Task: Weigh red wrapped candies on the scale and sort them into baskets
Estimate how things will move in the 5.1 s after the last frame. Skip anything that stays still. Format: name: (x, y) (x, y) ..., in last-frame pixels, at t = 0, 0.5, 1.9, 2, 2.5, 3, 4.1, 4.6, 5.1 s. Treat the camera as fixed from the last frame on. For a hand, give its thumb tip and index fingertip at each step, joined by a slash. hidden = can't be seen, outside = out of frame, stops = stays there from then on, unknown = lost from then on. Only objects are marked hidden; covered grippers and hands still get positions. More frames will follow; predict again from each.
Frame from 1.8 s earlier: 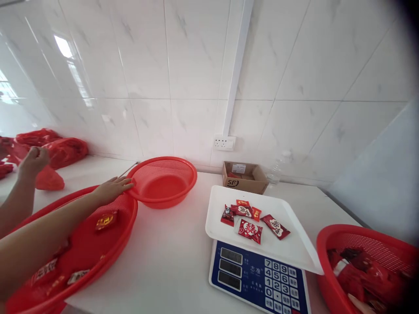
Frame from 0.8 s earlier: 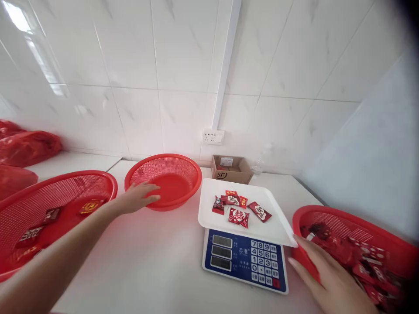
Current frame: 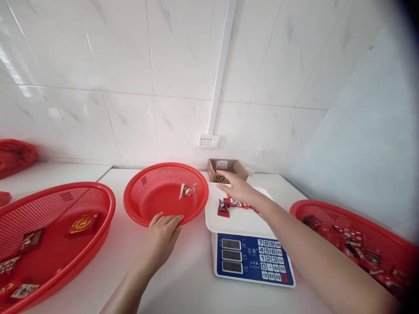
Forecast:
red plastic basket: (166, 194) (165, 196) (164, 198) (164, 198) (165, 196) (153, 188) stops
red and white patterned candy: (188, 190) (152, 197) stops
small dark red candy: (223, 208) (225, 204) (149, 206) stops
red and orange candy: (245, 205) (245, 205) (229, 197) (230, 195) (171, 205) hidden (147, 212) stops
left hand: (179, 224)/(185, 219) (179, 229)/(184, 222) (177, 228)/(183, 223) (175, 227)/(181, 223) (174, 227)/(181, 222) (161, 221)/(167, 212) (239, 218)/(245, 212) (234, 217)/(237, 210) (287, 210)/(268, 192)
right hand: (216, 186)/(215, 172) (218, 205)/(220, 204) (224, 195)/(226, 198) (223, 191)/(227, 198) (170, 186)/(173, 183) (282, 206)/(277, 198) (358, 298)/(328, 251) (360, 256)/(350, 253) (289, 190)/(286, 187)

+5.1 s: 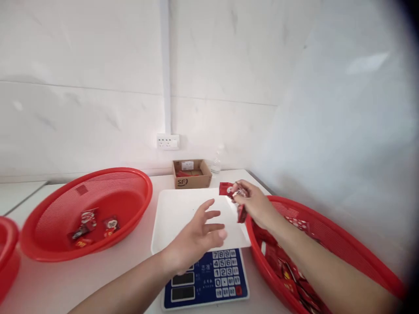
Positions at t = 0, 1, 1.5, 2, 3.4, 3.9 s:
red candy with dark picture: (238, 192) (179, 207) (172, 208) (165, 209) (176, 213) (176, 213)
red and white patterned candy: (242, 210) (210, 216) (203, 232) (187, 214) (190, 217) (190, 217)
red candy with round emblem: (227, 188) (197, 211) (201, 214) stops
left hand: (223, 229)/(214, 202) (179, 206)/(182, 203) (203, 250)/(211, 229) (195, 238)/(199, 215) (191, 298)/(212, 286) (202, 266)/(211, 240)
right hand: (235, 197)/(234, 193) (203, 204)/(201, 197) stops

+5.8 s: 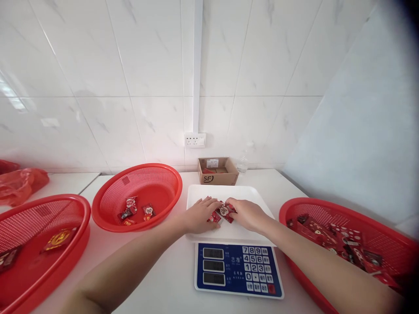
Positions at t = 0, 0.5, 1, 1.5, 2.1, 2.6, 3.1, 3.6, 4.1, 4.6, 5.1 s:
red candy with dark picture: hidden hidden hidden hidden (219, 208) (224, 213) (228, 218) (222, 216) stops
red candy with round emblem: (225, 211) (231, 211) (231, 215) (252, 205) stops
long red candy with white logo: (231, 209) (243, 209) (240, 215) (233, 210) (270, 200) (378, 313) (378, 313) (378, 313) (378, 313) (378, 313) hidden
red candy with white lettered panel: hidden hidden hidden hidden hidden hidden hidden hidden hidden (363, 246) (238, 221)
slim red candy with white letters: hidden hidden hidden hidden hidden hidden hidden hidden hidden (349, 223) (233, 190)
red and gold candy: hidden hidden hidden hidden hidden hidden hidden hidden hidden (373, 223) (241, 189)
left hand: (220, 228)/(224, 205) (222, 228)/(227, 201) (231, 233)/(236, 202) (220, 237)/(224, 199) (224, 219)/(217, 201) (250, 232)/(247, 208) (239, 225)/(234, 206) (220, 228)/(227, 206) (207, 232)/(212, 209) (208, 240)/(211, 214) (197, 251)/(198, 220)
right hand: (232, 212)/(227, 209) (239, 211)/(234, 205) (237, 223)/(231, 212) (234, 221)/(226, 205) (265, 199)/(261, 199) (355, 255)/(341, 240) (351, 262)/(337, 248) (346, 264)/(332, 244) (403, 294)/(376, 274) (354, 223)/(346, 216) (237, 196)/(231, 188)

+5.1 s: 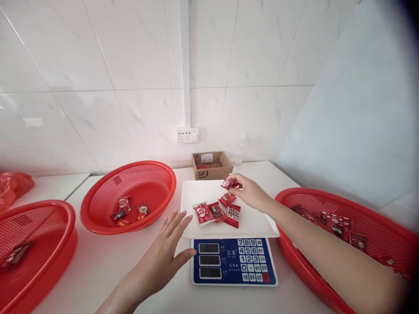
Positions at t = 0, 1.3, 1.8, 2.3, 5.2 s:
red plastic basket: (128, 197) (128, 197) (128, 197) (128, 197) (112, 279)
red candy with white lettered panel: (232, 215) (232, 217) (230, 223) stops
slim red candy with white letters: (227, 184) (202, 199) stops
red and gold candy: (234, 183) (217, 199) stops
left hand: (191, 249)/(192, 217) (186, 254)/(187, 221) (185, 266)/(187, 234) (187, 270)/(190, 238) (67, 244)/(64, 239)
right hand: (231, 190)/(225, 183) (240, 213)/(229, 202) unknown

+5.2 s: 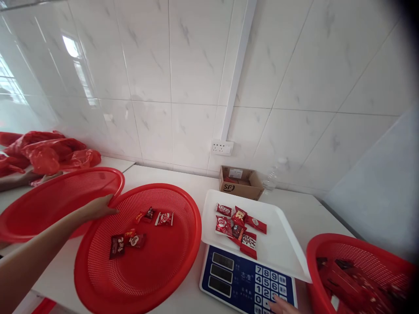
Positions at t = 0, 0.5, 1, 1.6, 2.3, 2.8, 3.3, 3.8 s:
red plastic basket: (64, 203) (64, 203) (162, 191) (159, 198) (161, 195) stops
red plastic basket: (139, 247) (67, 237) (77, 212) stops
red and white patterned candy: (223, 225) (223, 225) (223, 225) (223, 225) (230, 223) (198, 191) (185, 201) (170, 212)
red candy with white lettered panel: (249, 243) (249, 243) (249, 243) (246, 235) (255, 238) (256, 238) (256, 238) (261, 229)
slim red candy with white letters: (224, 209) (224, 209) (224, 209) (224, 209) (211, 198) (200, 189) (188, 198) (188, 198)
left hand: (117, 207)/(116, 202) (112, 191)/(125, 192) (159, 210)/(158, 215) (178, 225)/(184, 224) (236, 237)/(236, 216) (202, 194)/(202, 195) (251, 242)/(251, 214) (270, 243)/(265, 224)

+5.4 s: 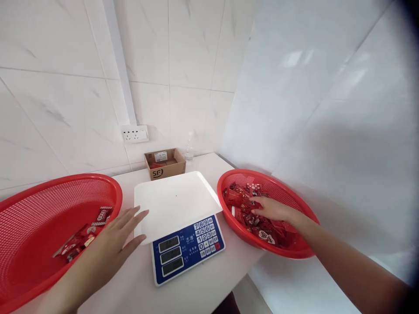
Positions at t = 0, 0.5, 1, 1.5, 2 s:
large red and yellow candy packet: hidden (234, 198) (223, 167) (168, 209) (166, 206)
left hand: (142, 234)/(146, 211) (161, 230)/(166, 210) (159, 226)/(164, 211) (158, 225)/(159, 216) (166, 233)/(169, 214)
right hand: (252, 211)/(246, 200) (243, 202)/(238, 190) (221, 174)/(222, 169) (238, 201)/(234, 198) (250, 218)/(242, 211)

